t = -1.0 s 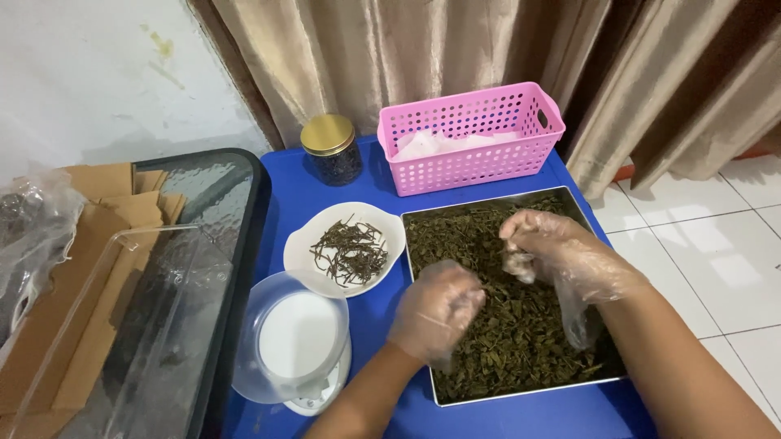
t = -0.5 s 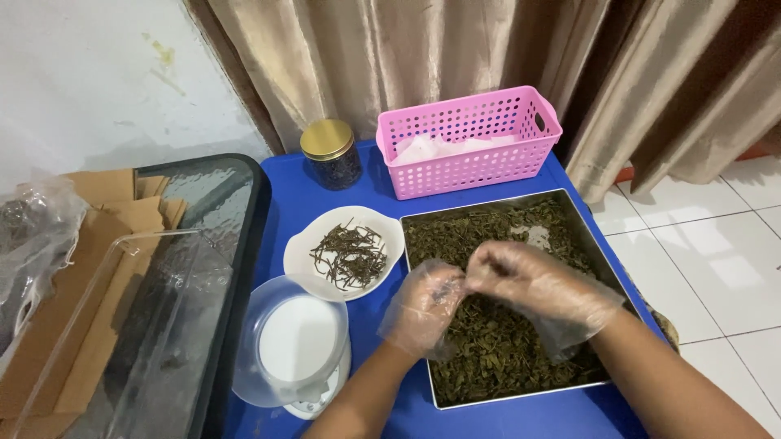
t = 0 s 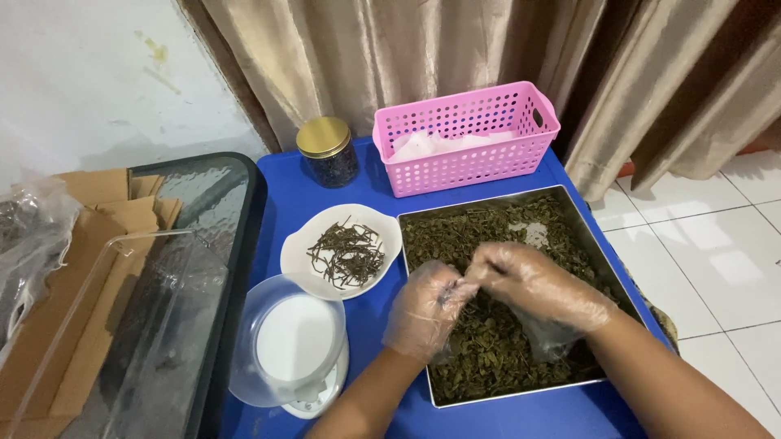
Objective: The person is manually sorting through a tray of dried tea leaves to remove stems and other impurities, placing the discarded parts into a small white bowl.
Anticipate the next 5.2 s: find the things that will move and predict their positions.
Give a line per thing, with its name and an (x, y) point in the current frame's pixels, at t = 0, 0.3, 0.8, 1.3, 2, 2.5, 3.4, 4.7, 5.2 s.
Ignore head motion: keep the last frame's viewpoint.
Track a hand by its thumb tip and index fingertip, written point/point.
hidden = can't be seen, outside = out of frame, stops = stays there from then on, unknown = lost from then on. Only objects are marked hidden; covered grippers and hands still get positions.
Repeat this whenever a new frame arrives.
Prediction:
small bunch of dark tea stems: (449, 290) (457, 287) (469, 313) hidden hidden hidden hidden hidden hidden
left hand: (476, 277)/(455, 292) (462, 282)/(466, 279) (488, 314)/(467, 297) (464, 297)/(466, 300) (506, 345)/(511, 334) (483, 329)/(492, 320) (502, 355)/(494, 311) (488, 340)/(494, 332) (449, 291)/(451, 300)
right hand: (477, 277)/(477, 282) (507, 222)/(501, 239) (515, 243)/(497, 251) (508, 306)/(534, 313) (512, 279)/(527, 287) (500, 253)/(518, 269) (536, 198)/(532, 209) (471, 233)/(467, 237) (470, 234)/(466, 231)

